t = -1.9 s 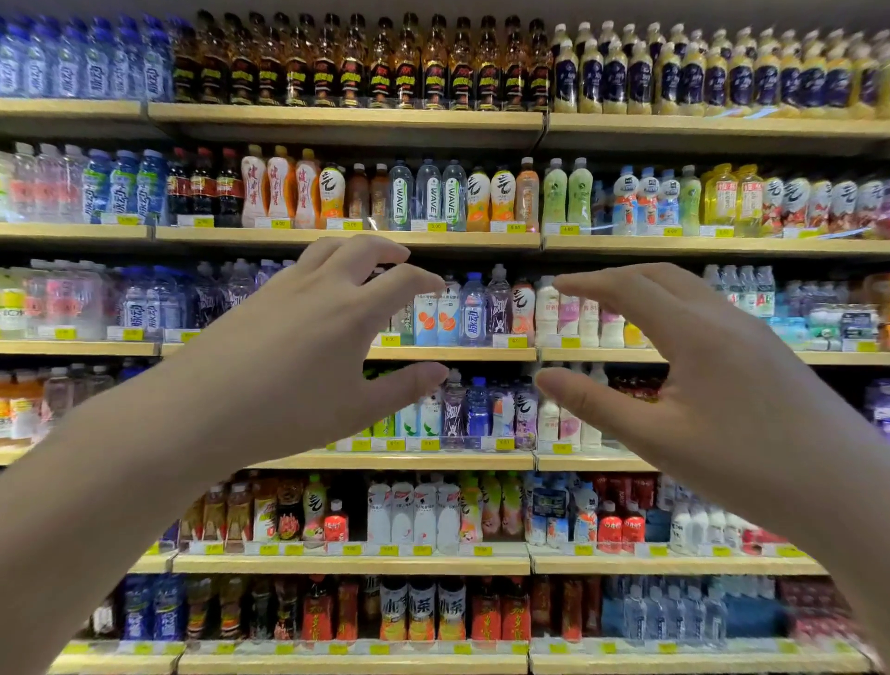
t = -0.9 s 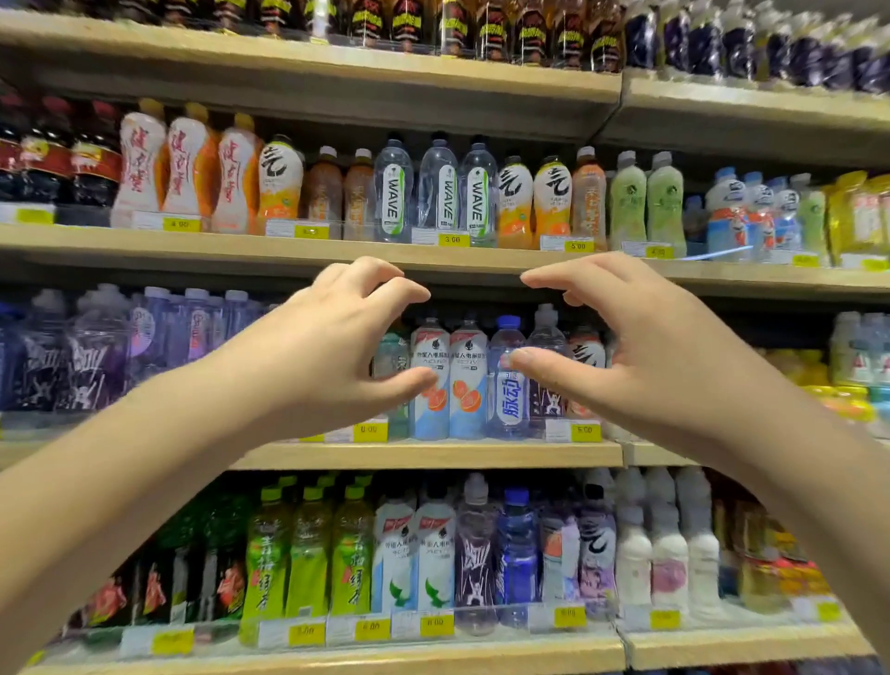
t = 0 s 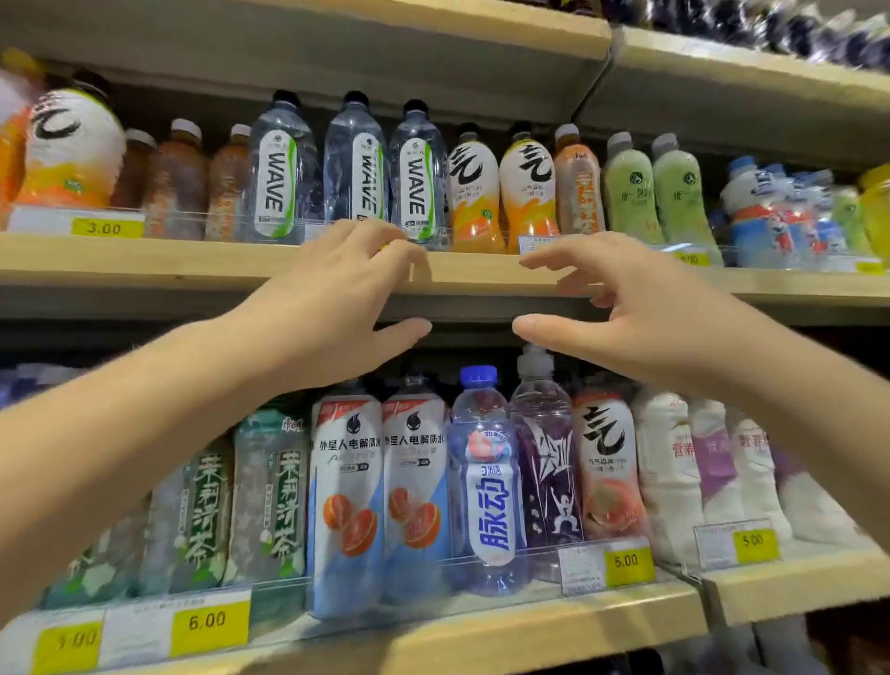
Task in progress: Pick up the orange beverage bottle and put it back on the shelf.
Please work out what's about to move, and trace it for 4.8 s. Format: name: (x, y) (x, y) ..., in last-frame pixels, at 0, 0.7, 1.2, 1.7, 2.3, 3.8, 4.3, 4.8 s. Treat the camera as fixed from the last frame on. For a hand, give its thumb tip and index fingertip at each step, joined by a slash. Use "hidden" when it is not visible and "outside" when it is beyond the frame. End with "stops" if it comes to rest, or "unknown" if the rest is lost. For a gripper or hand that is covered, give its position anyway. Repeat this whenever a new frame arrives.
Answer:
orange tea bottle with white cap: (578, 187) (578, 187) (579, 188) (581, 184) (614, 156) (449, 125) (210, 123) (125, 132)
left hand: (428, 324)/(421, 256) (484, 286)/(465, 254) (483, 284)/(465, 254) (482, 285)/(464, 253) (482, 286)/(464, 252) (303, 291)/(307, 241) (149, 281)/(166, 228) (85, 278)/(103, 229)
right hand: (525, 318)/(518, 258) (565, 215)/(589, 171) (564, 201)/(598, 199) (561, 200)/(593, 207) (576, 187)/(601, 172) (425, 99)/(439, 139) (210, 101)/(280, 144) (139, 98)/(213, 142)

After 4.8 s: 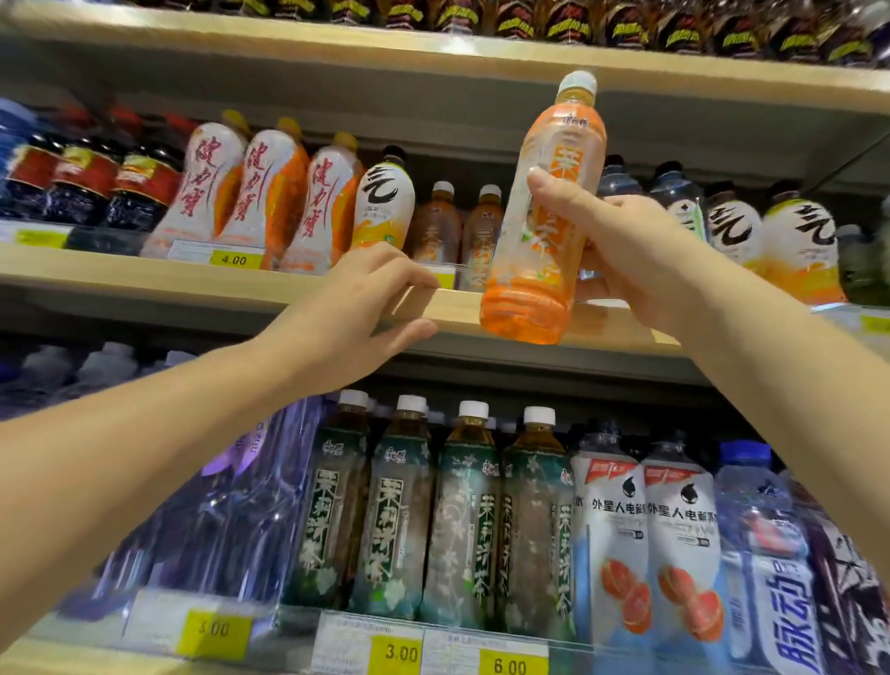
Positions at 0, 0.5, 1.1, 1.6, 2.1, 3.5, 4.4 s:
orange tea bottle with white cap: (545, 212) (465, 162) (445, 155) (439, 204) (438, 214) stops
orange and white soda bottle with black cap: (382, 209) (382, 209) (382, 209) (382, 209) (382, 209) (382, 210) (367, 158)
left hand: (438, 325)/(437, 281) (327, 314)/(343, 271) (322, 309)/(334, 271) (317, 310)/(334, 272) (319, 309)/(335, 270) (319, 310)/(334, 267) (323, 307)/(333, 261)
right hand: (531, 180)/(534, 209) (437, 126)/(465, 165) (415, 156)/(449, 155) (418, 203)/(447, 213) (422, 206)/(450, 230) (338, 178)/(395, 162) (316, 112)/(377, 99)

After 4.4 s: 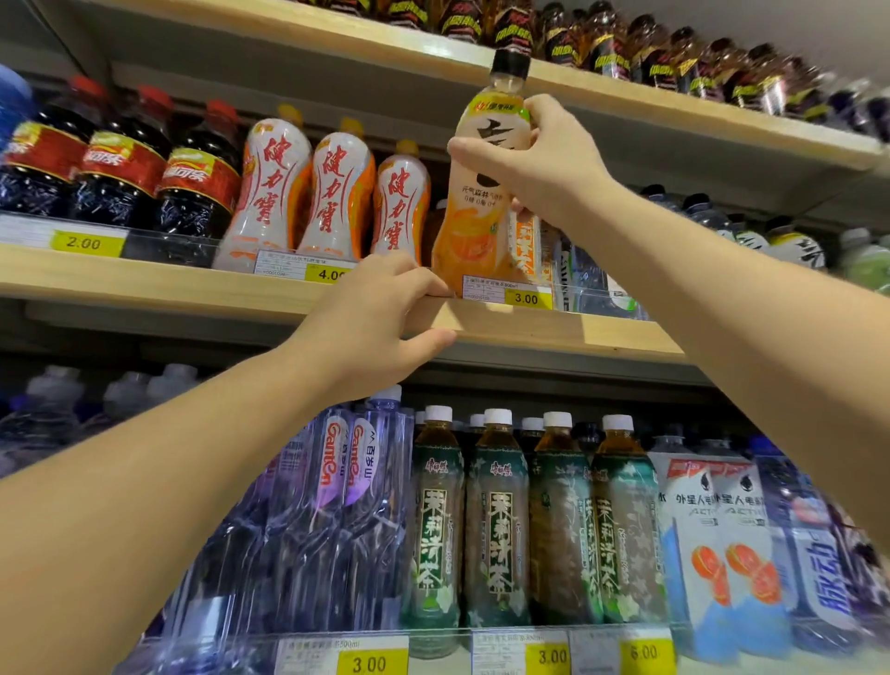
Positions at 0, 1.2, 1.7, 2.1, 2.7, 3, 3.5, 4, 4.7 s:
orange and white soda bottle with black cap: (483, 178) (837, 263) outside outside outside outside outside (883, 268) (834, 279)
left hand: (457, 329)/(451, 280) (645, 347)/(588, 306) (745, 344)/(710, 327) (823, 355)/(797, 343) outside outside stops
right hand: (454, 132)/(496, 121) (815, 177)/(782, 204) outside/(858, 221) outside outside outside outside (885, 234)/(869, 243) (836, 249)/(837, 260)

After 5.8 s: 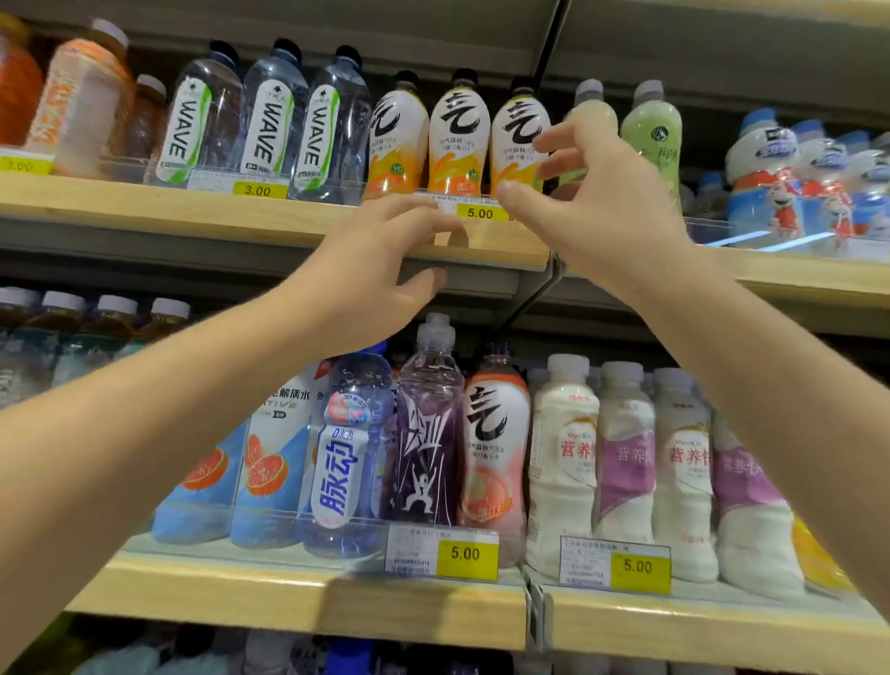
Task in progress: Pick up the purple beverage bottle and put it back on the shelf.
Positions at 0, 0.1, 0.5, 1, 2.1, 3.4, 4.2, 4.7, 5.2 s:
purple drink bottle with sports cap: (427, 429) (427, 429) (427, 429) (427, 429) (428, 423) (380, 353) outside outside outside
left hand: (441, 272)/(460, 217) (436, 310)/(454, 252) (377, 452)/(376, 395) (367, 458)/(357, 398) (469, 363)/(419, 312) (438, 286)/(395, 258) outside outside outside
right hand: (502, 175)/(539, 134) (495, 220)/(526, 177) (447, 420)/(470, 359) (408, 522)/(417, 478) (399, 594)/(404, 592) (381, 632)/(385, 592) (64, 625)/(101, 571) outside outside

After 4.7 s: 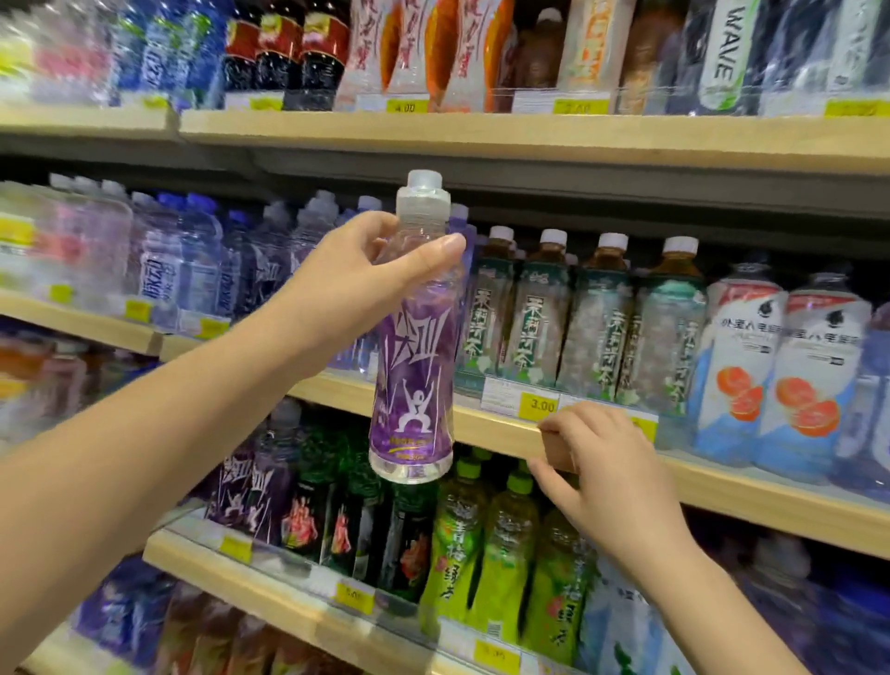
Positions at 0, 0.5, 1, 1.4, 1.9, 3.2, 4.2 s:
purple drink bottle with sports cap: (416, 331) (308, 307) (194, 277) (184, 244) (211, 223) (268, 270) (272, 268)
left hand: (461, 237)/(437, 234) (339, 233)/(337, 223) (190, 214)/(219, 210) (174, 183)/(199, 182) (193, 156)/(217, 160) (266, 212)/(276, 232) (314, 349)/(331, 322)
right hand: (535, 471)/(548, 442) (413, 431)/(426, 411) (295, 399)/(317, 383) (264, 392)/(281, 368) (266, 391)/(280, 366) (256, 386)/(278, 366) (338, 416)/(352, 382)

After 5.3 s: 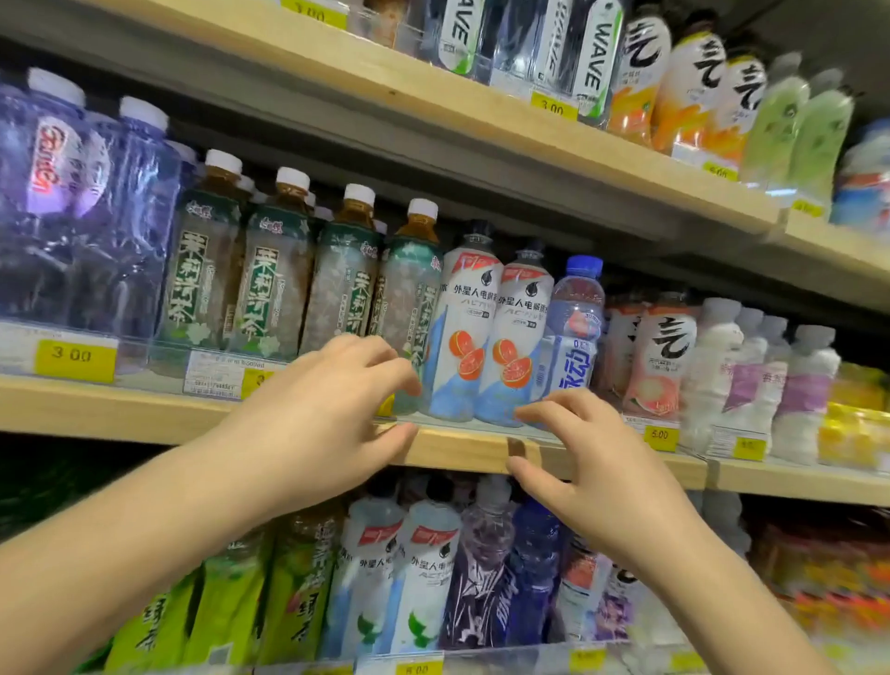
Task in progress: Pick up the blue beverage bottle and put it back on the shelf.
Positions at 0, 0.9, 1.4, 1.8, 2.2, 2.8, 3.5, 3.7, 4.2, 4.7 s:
blue drink bottle with blue cap: (570, 341) (570, 341) (571, 348) (571, 347) (577, 344) (615, 300) (353, 271) (284, 266) (154, 230) outside
left hand: (428, 422)/(429, 382) (527, 461)/(527, 439) (525, 454)/(527, 437) (537, 452)/(531, 438) (529, 452)/(530, 438) (494, 454)/(496, 433) (210, 442)/(218, 406) (144, 433)/(155, 399) outside/(20, 382) outside
right hand: (508, 460)/(510, 409) (592, 404)/(599, 365) (560, 373)/(570, 373) (560, 380)/(569, 378) (569, 374)/(578, 354) (611, 341)/(605, 320) (317, 321)/(348, 301) (236, 310)/(282, 293) (92, 276)/(156, 258) outside

